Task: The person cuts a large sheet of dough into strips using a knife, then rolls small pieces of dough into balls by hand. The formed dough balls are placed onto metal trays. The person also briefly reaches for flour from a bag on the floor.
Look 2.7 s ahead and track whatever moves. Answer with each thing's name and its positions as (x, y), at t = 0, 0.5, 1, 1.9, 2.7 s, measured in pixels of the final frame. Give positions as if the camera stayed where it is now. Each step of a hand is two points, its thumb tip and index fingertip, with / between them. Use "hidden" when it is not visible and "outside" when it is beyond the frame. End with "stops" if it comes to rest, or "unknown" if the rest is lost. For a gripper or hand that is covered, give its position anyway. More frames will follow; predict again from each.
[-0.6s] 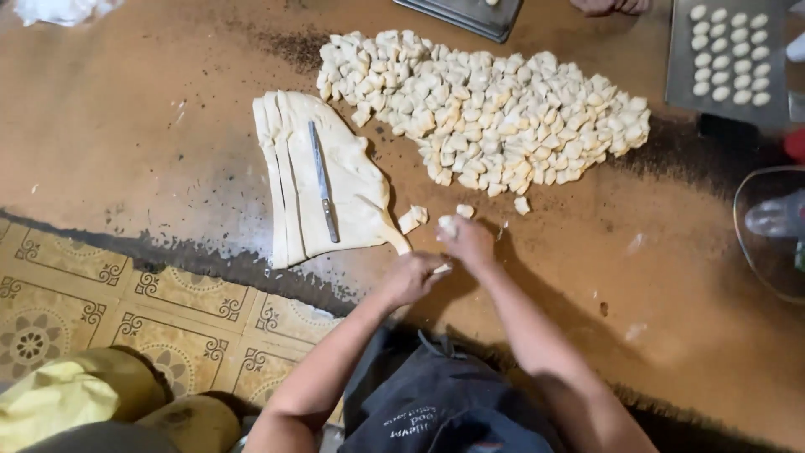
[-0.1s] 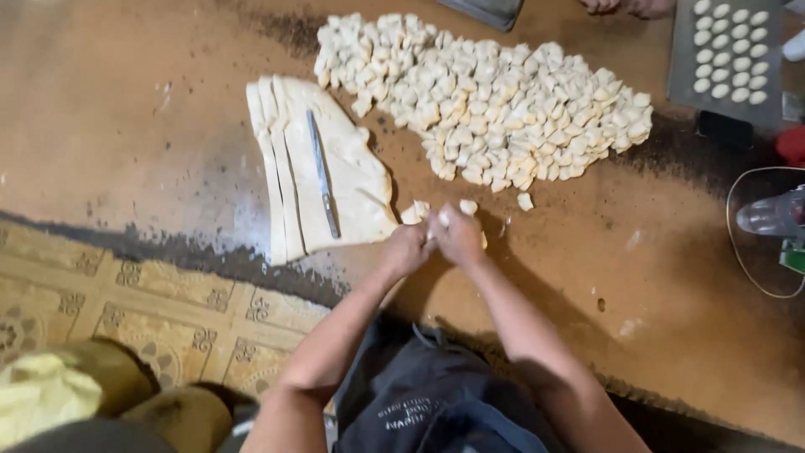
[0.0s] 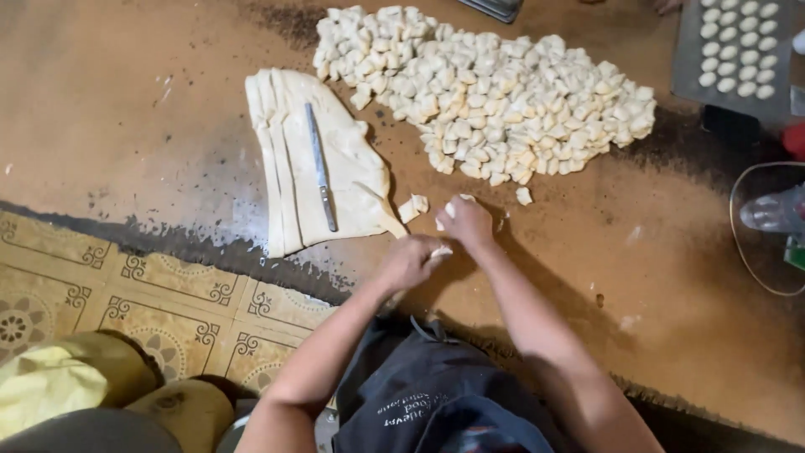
strip of dough: (404, 235) (431, 246) (446, 222) (418, 218) (447, 216)
small dough piece: (449, 210) (467, 224) hidden hidden hidden
left hand: (441, 254)/(436, 257) (460, 257)/(452, 262) (455, 235)/(456, 227) (422, 230)/(427, 211) (437, 229)/(461, 193)
right hand: (434, 215)/(449, 213) (449, 228)/(455, 220) (443, 224)/(446, 216) (423, 209)/(440, 188) (445, 223)/(447, 220)

